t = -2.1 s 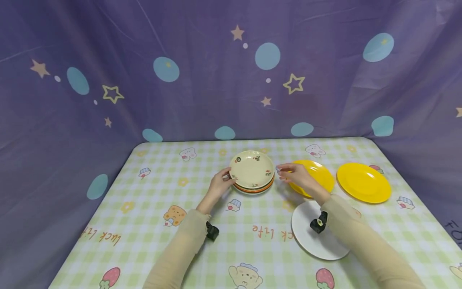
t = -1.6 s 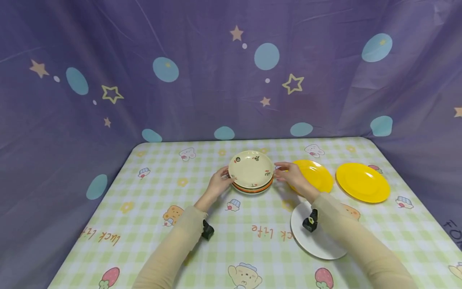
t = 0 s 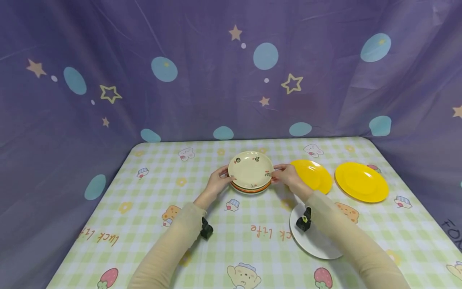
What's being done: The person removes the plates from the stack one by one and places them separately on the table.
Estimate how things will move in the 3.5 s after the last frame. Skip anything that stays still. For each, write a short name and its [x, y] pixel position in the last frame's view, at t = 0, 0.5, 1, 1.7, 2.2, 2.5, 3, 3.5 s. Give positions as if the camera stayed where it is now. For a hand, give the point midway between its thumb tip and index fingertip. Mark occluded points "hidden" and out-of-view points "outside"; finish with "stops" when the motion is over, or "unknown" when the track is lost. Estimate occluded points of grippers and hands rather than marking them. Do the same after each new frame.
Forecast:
cream floral plate: [250, 169] [253, 170] [255, 170] [266, 172] [280, 176] [289, 180] [304, 186] [318, 196]
right hand: [266, 171] [269, 170] [271, 170] [284, 172] [299, 176] [308, 179] [322, 185] [335, 191]

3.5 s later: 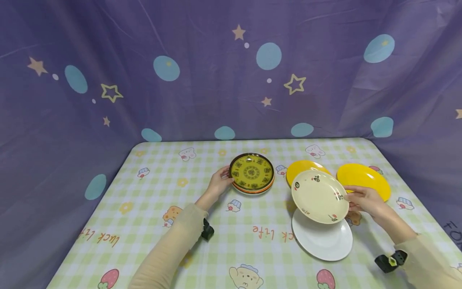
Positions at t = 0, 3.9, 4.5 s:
cream floral plate: [320, 197] hidden [386, 234]

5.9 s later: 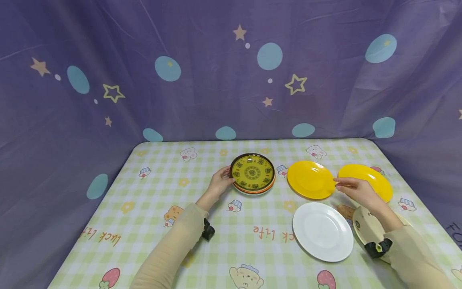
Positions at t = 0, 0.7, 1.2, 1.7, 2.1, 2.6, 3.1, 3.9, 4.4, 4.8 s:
olive patterned plate with dark rim: [252, 172] [252, 172] [252, 172] [252, 172] [252, 171] [251, 172] [248, 172] [246, 172] [240, 170] [231, 169]
left hand: [227, 173] [228, 173] [227, 172] [228, 172] [228, 173] [226, 172] [222, 170] [219, 168] [213, 168] [204, 168]
right hand: [331, 183] [290, 178] [276, 173] [271, 171] stops

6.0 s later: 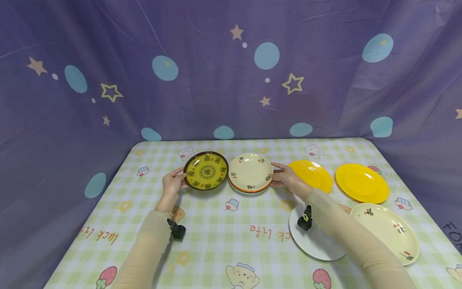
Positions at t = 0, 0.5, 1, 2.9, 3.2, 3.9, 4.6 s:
left hand: [179, 170] [176, 172] [176, 174] [178, 167] [189, 165] [211, 166] [221, 168]

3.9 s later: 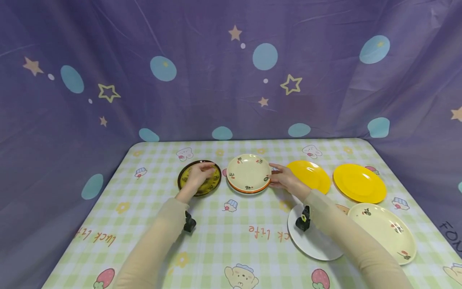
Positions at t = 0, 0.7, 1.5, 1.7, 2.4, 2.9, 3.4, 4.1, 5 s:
cream floral plate: [249, 172] [249, 172] [249, 172] [249, 172] [248, 172] [247, 173] [245, 173] [240, 174] [229, 169]
left hand: [209, 167] [219, 169] [224, 170] [224, 171] [223, 171] [222, 171] [220, 169] [216, 168] [203, 167]

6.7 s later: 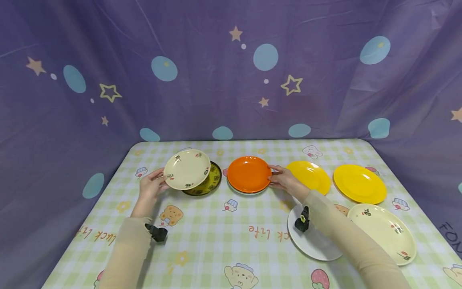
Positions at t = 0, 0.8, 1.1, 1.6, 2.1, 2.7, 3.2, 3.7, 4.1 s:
cream floral plate: [187, 169] [170, 172] [162, 174] [156, 176] [153, 181] stops
left hand: [160, 173] [144, 176] [135, 179] [128, 183] [126, 186] stops

